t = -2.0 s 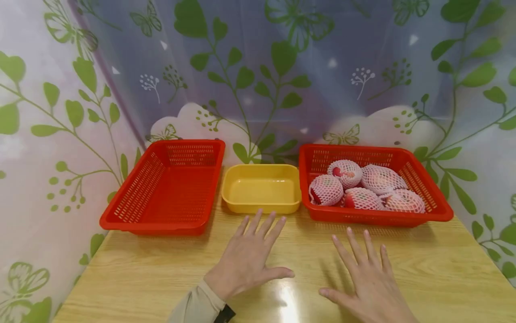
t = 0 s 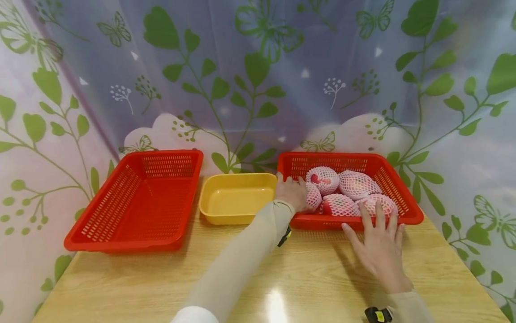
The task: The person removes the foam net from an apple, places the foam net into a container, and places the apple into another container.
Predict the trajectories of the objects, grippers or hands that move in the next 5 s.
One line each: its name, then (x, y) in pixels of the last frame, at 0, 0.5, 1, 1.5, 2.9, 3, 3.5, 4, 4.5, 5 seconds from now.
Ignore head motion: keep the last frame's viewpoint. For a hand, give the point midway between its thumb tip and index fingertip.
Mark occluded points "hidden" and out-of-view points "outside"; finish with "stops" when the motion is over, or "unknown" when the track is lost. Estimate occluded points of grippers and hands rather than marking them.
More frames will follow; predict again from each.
red-yellow apple: (310, 196) (312, 197) (312, 196) (318, 186) (273, 268) (273, 268) (275, 270) (276, 269) (278, 271) (272, 272)
white foam net: (312, 196) (314, 197) (313, 196) (319, 186) (275, 269) (275, 269) (276, 270) (276, 270) (277, 273) (270, 273)
left hand: (306, 193) (306, 193) (307, 193) (314, 188) (269, 263) (267, 264) (268, 268) (266, 266) (261, 271) (260, 264)
right hand: (348, 210) (350, 210) (350, 210) (348, 207) (296, 259) stops

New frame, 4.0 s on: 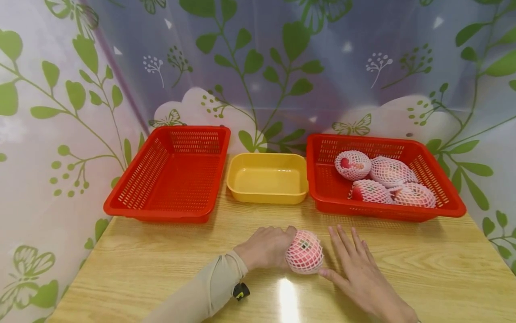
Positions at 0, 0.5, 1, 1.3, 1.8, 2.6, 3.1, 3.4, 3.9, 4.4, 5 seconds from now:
white foam net: (304, 252) (305, 255) (299, 255) (301, 254) (297, 256) (295, 256) (295, 259) (291, 258) (288, 258) (275, 248) (272, 177)
left hand: (292, 247) (288, 252) (288, 245) (295, 244) (288, 257) (282, 254) (283, 254) (282, 250) (279, 250) (276, 236) (270, 170)
right hand: (322, 243) (326, 243) (324, 241) (327, 243) (326, 243) (313, 244) (312, 248) (309, 248) (300, 250) (299, 250) (306, 249)

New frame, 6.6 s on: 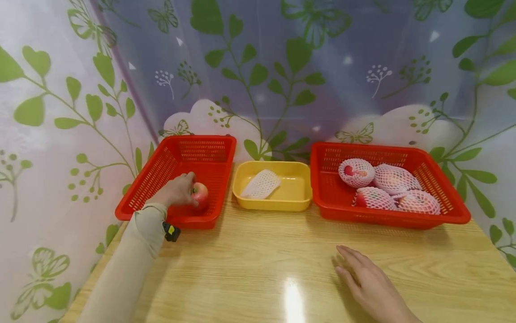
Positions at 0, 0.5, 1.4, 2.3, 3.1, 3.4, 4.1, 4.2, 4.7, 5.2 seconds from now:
red apple: (373, 199) (373, 199) (373, 199) (377, 199) (377, 176) (339, 216) (307, 254) (307, 255) (301, 252) (301, 252)
white foam net: (377, 199) (377, 199) (377, 199) (381, 199) (384, 178) (347, 219) (313, 256) (313, 256) (302, 254) (302, 254)
left hand: (201, 193) (204, 189) (365, 189) (369, 194) (372, 178) (336, 215) (304, 252) (304, 250) (290, 240) (286, 242)
right hand: (333, 252) (341, 253) (422, 201) (422, 203) (422, 203) (419, 203) (419, 204) (415, 202) (309, 234) (297, 246)

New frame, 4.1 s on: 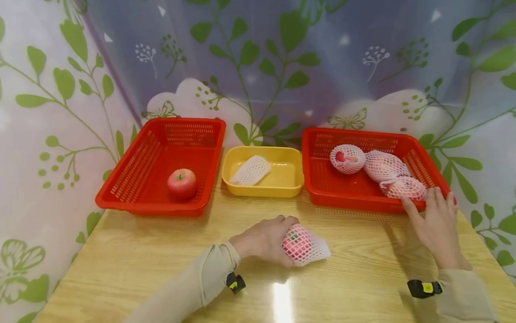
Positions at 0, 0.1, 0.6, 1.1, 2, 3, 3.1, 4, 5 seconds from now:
red apple: (298, 243) (297, 243) (292, 241) (292, 241) (293, 241) (288, 238) (287, 237) (289, 233) (296, 241)
white foam net: (304, 245) (304, 245) (294, 243) (293, 242) (297, 244) (299, 242) (301, 241) (312, 244) (320, 241)
left hand: (295, 240) (295, 239) (281, 229) (278, 231) (274, 226) (272, 226) (272, 225) (280, 237) (314, 234)
right hand: (410, 193) (406, 190) (300, 223) (288, 235) (295, 240) (298, 242) (297, 243) (310, 245) (316, 238)

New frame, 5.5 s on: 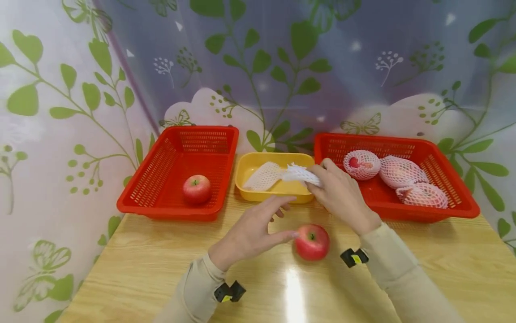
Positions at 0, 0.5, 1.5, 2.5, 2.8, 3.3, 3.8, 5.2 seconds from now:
red apple: (311, 242) (311, 242) (315, 242) (180, 161) (169, 185) (170, 194) stops
white foam net: (300, 175) (278, 171) (285, 174) stops
red-orange apple: (426, 197) (426, 197) (426, 197) (426, 197) (426, 197) (426, 197) (426, 197) (416, 191)
white foam net: (423, 196) (423, 196) (423, 196) (423, 196) (423, 196) (423, 196) (423, 196) (412, 191)
left hand: (295, 214) (291, 218) (319, 239) (189, 159) (179, 183) (181, 192) (194, 168) (286, 204)
right hand: (303, 180) (280, 174) (335, 195) (340, 204) (350, 207) (366, 205) (408, 191) (411, 196)

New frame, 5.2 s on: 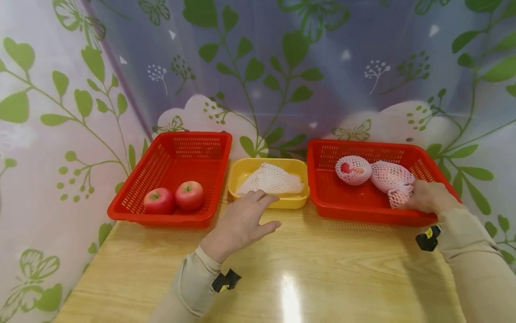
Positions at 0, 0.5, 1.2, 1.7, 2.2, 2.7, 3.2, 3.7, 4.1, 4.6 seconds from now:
red-orange apple: (406, 195) (410, 179) (305, 252) (304, 260) (306, 257) (307, 262) (312, 258) stops
white foam net: (402, 195) (407, 179) (303, 252) (304, 259) (306, 256) (307, 261) (314, 258) stops
left hand: (278, 209) (280, 209) (280, 217) (280, 219) (276, 219) (276, 220) (276, 221) (280, 225) stops
right hand: (401, 200) (396, 181) (301, 245) (300, 253) (299, 252) (303, 258) (314, 255) (313, 254) (311, 249) (308, 251)

